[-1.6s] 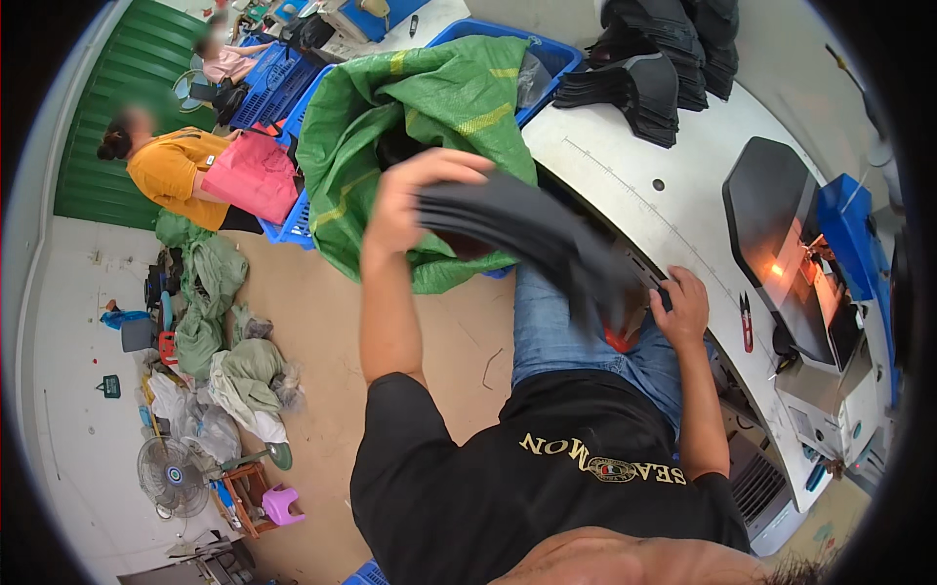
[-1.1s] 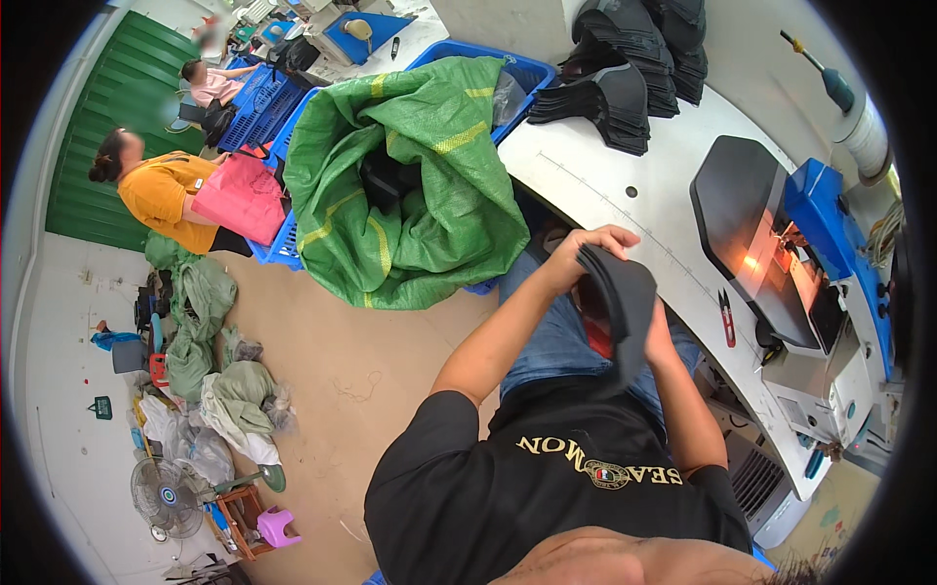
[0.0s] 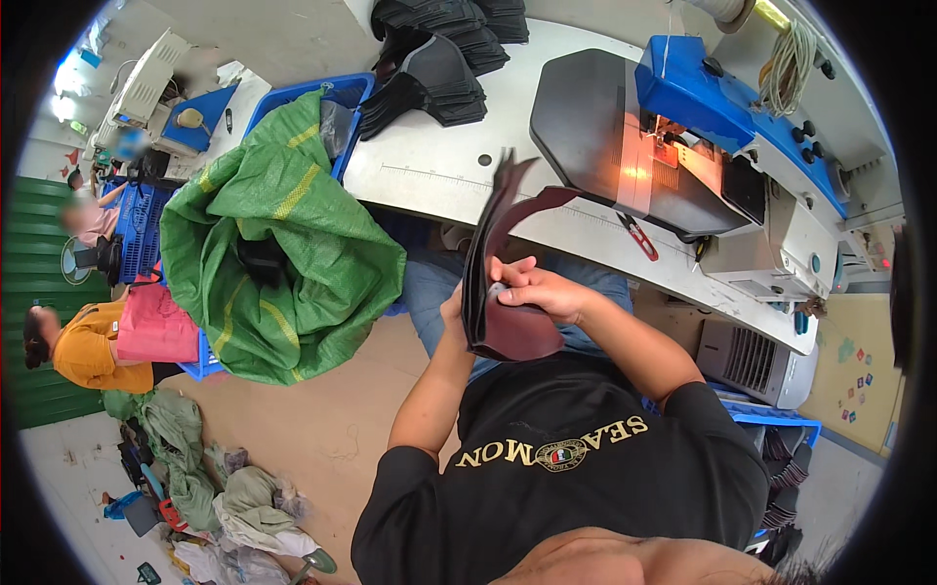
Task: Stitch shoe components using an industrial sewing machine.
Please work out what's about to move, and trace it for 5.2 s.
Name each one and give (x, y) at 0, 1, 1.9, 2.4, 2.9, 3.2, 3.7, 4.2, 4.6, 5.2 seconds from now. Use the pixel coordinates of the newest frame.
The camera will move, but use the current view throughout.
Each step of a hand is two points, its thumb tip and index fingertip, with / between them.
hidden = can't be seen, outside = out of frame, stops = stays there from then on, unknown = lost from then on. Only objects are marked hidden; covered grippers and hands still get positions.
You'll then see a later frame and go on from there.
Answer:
stack of black shoe uppers: (501, 271) (420, 62) stops
left hand: (467, 286)/(501, 269) (396, 54)/(413, 65) (276, 239)/(289, 243) (337, 114)/(310, 115) (275, 195)/(266, 200) (291, 177)/(278, 201) (292, 187)/(290, 201) (305, 224)/(295, 223) (306, 223)/(293, 222) (278, 214)/(275, 219)
right hand: (501, 291)/(490, 283) (551, 247)/(561, 251) stops

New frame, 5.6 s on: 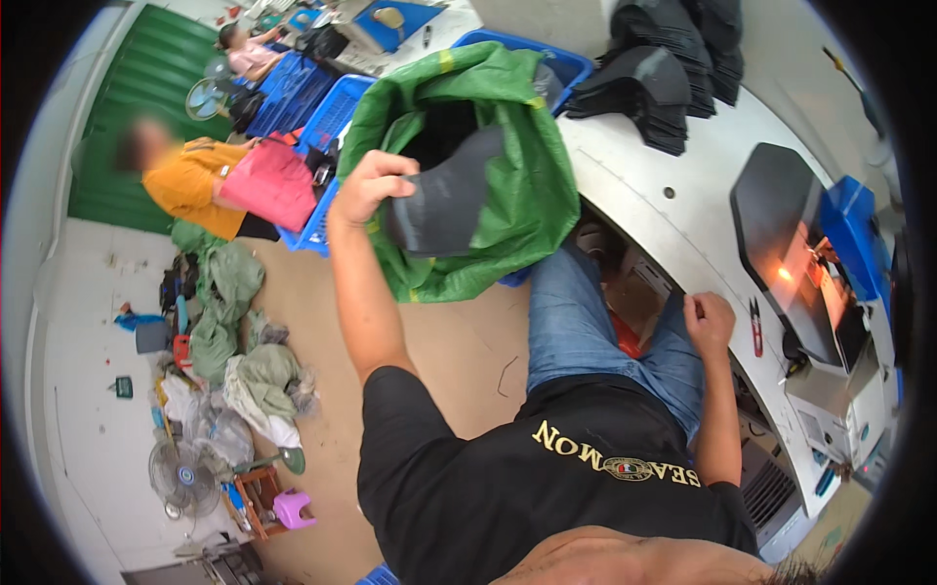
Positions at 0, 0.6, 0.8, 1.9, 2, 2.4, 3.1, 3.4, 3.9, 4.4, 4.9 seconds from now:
thin stack of black shoe uppers: (442, 202) (613, 45) (657, 81) (650, 79) stops
thick stack of black shoe uppers: hidden (432, 162) (432, 162) (432, 162) (432, 162) (432, 162) (429, 175) (432, 178) (431, 174) (423, 193) (421, 189)
left hand: (406, 188)/(410, 191) (582, 39)/(584, 32) (645, 53)/(642, 72) (651, 55)/(632, 46) (655, 52)/(637, 42) (519, 128)/(519, 131) (428, 160)/(397, 140) (434, 167)/(403, 143) (438, 192)/(413, 165) (421, 180)/(398, 150) (420, 157)/(405, 136)

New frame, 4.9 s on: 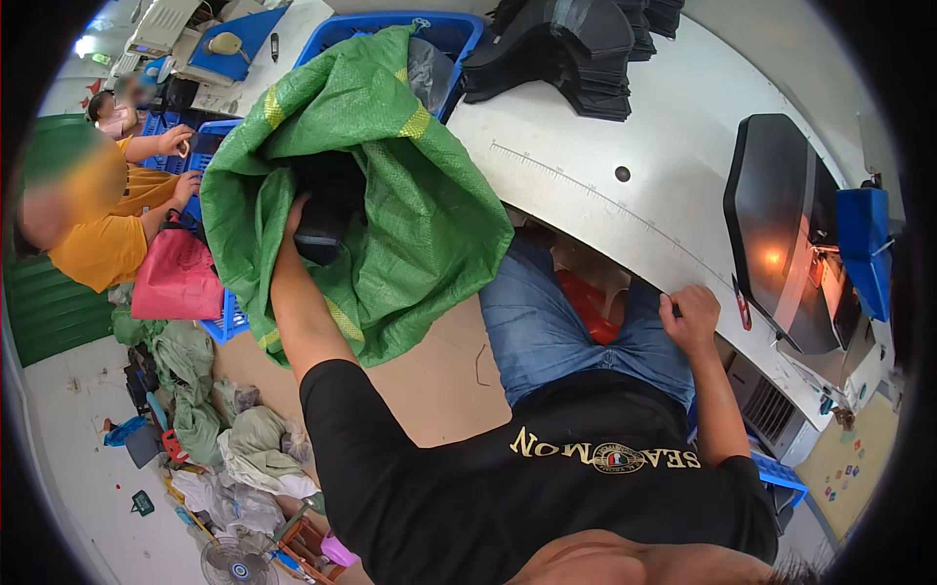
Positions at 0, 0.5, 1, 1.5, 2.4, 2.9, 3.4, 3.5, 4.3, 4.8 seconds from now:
thick stack of black shoe uppers: (322, 228) (333, 232) (320, 229) (369, 324) (663, 247) (667, 233) (656, 255) (651, 259) (646, 258) (636, 236)
left hand: (309, 191)/(285, 172) (323, 206)/(301, 191) (326, 230)/(289, 214) (336, 388)/(334, 290) (642, 232)/(623, 199) (667, 251)/(640, 207) (651, 272)/(616, 228) (632, 265)/(604, 231) (611, 273)/(552, 200) (629, 249)/(584, 196)
right hand: (666, 297)/(677, 306) (664, 294)/(675, 303) (661, 290)/(672, 300) (637, 316)/(645, 302) (668, 277)/(673, 226) (698, 237)/(677, 219) (686, 239)/(669, 219) (679, 246)/(668, 220) (669, 297)/(673, 221) (656, 245)/(663, 213)

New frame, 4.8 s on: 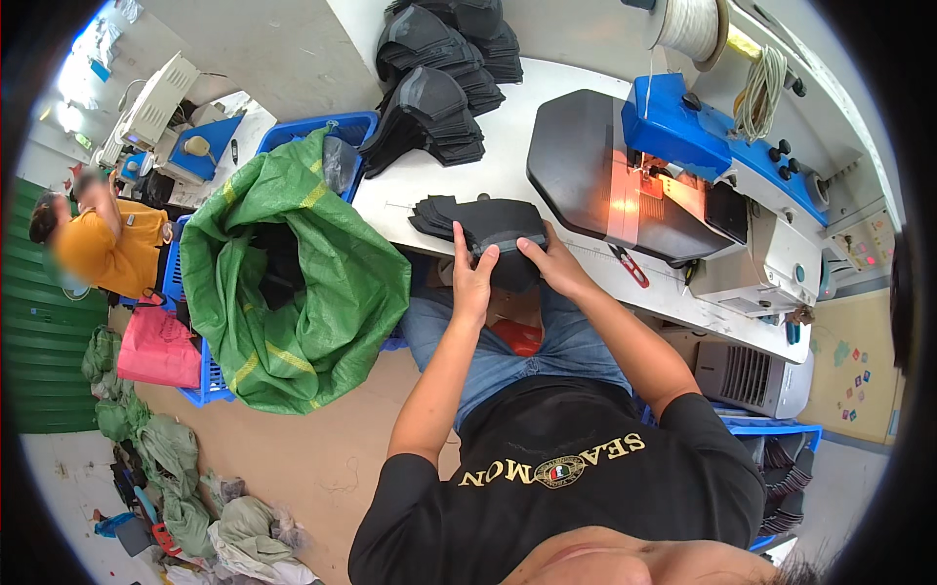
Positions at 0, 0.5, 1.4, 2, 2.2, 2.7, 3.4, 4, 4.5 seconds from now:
thick stack of black shoe uppers: (490, 234) (490, 238) outside outside (384, 7) (399, 11) (404, 15) stops
left hand: (494, 249)/(458, 224) (498, 262)/(468, 232) outside outside outside/(366, 6) (413, 14)/(365, 7) outside/(365, 1) (414, 4)/(368, 15) outside
right hand: (519, 240)/(533, 220) (512, 255)/(524, 225) (545, 306)/(546, 276) stops

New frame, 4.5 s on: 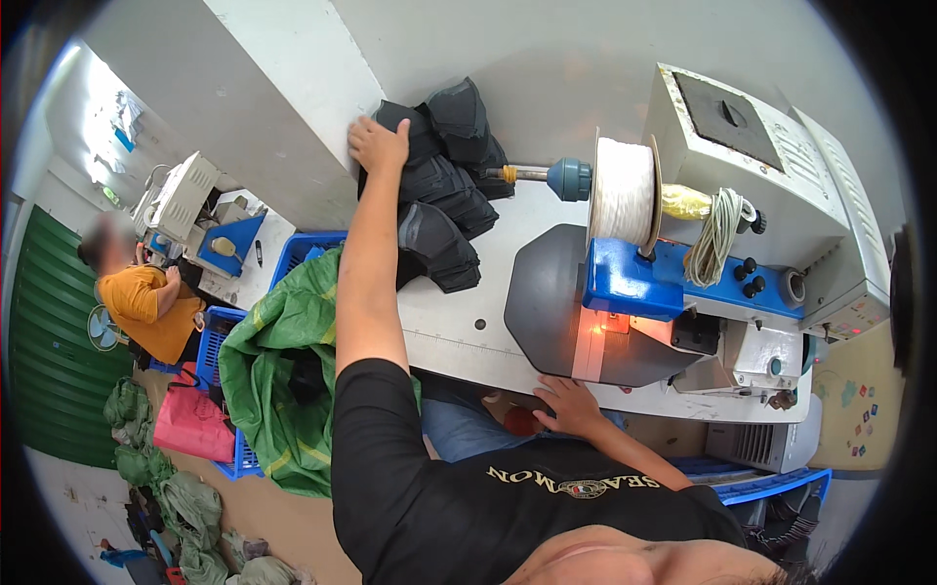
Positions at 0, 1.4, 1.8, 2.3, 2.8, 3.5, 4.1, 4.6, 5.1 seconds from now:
thick stack of black shoe uppers: (406, 135) (392, 162) stops
stack of black, maroon-lined shoe uppers: hidden hidden hidden (314, 383) (312, 383) (283, 392) (390, 416) (474, 382) (477, 389)
left hand: (409, 119)/(365, 113) (347, 344)/(344, 345) (318, 364)/(301, 370) (329, 362)/(304, 370) (322, 367)/(321, 374) (278, 405)/(264, 388) (355, 426)/(352, 397) (448, 381)/(447, 360) (459, 387)/(459, 358)
right hand: (539, 414)/(539, 392) (545, 411)/(543, 391) (549, 405)/(545, 385) (550, 403)/(547, 384) (549, 405)/(545, 384) (550, 406)/(546, 387) (506, 412)/(495, 370) (494, 415)/(487, 367) (499, 371)/(490, 370)

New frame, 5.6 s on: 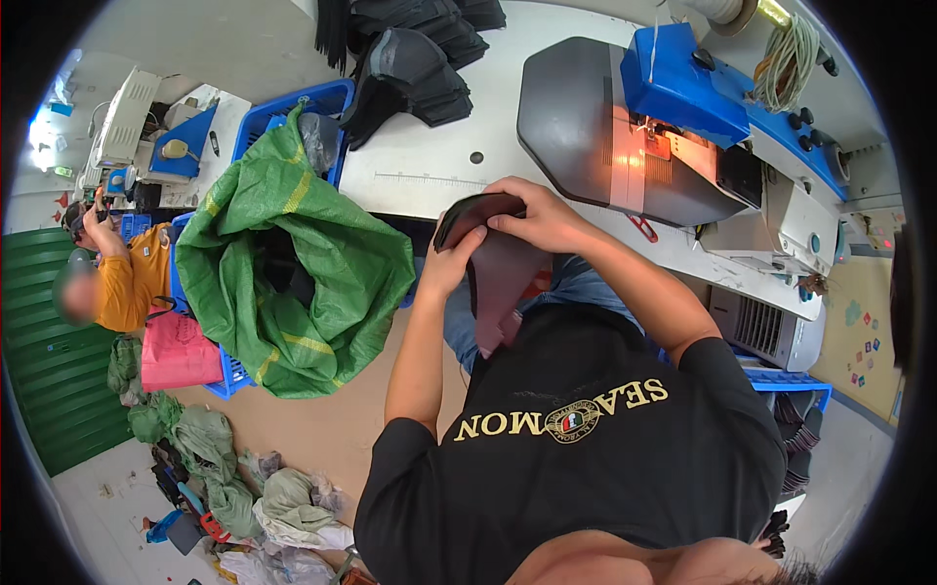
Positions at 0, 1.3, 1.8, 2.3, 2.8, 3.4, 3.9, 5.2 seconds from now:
stack of black, maroon-lined shoe uppers: (490, 252) (446, 215) (387, 202) (312, 106) (364, 68) (405, 59) stops
left hand: (476, 231)/(469, 217) (408, 219)/(432, 192) (336, 216)/(352, 185) (286, 127)/(281, 98) (352, 44)/(356, 40) (396, 41)/(377, 30) outside (300, 264)/(288, 270)
right hand: (493, 221)/(484, 192) (466, 256)/(487, 169) (520, 229)/(530, 176) (548, 227)/(550, 197) (548, 228)/(550, 203) stops

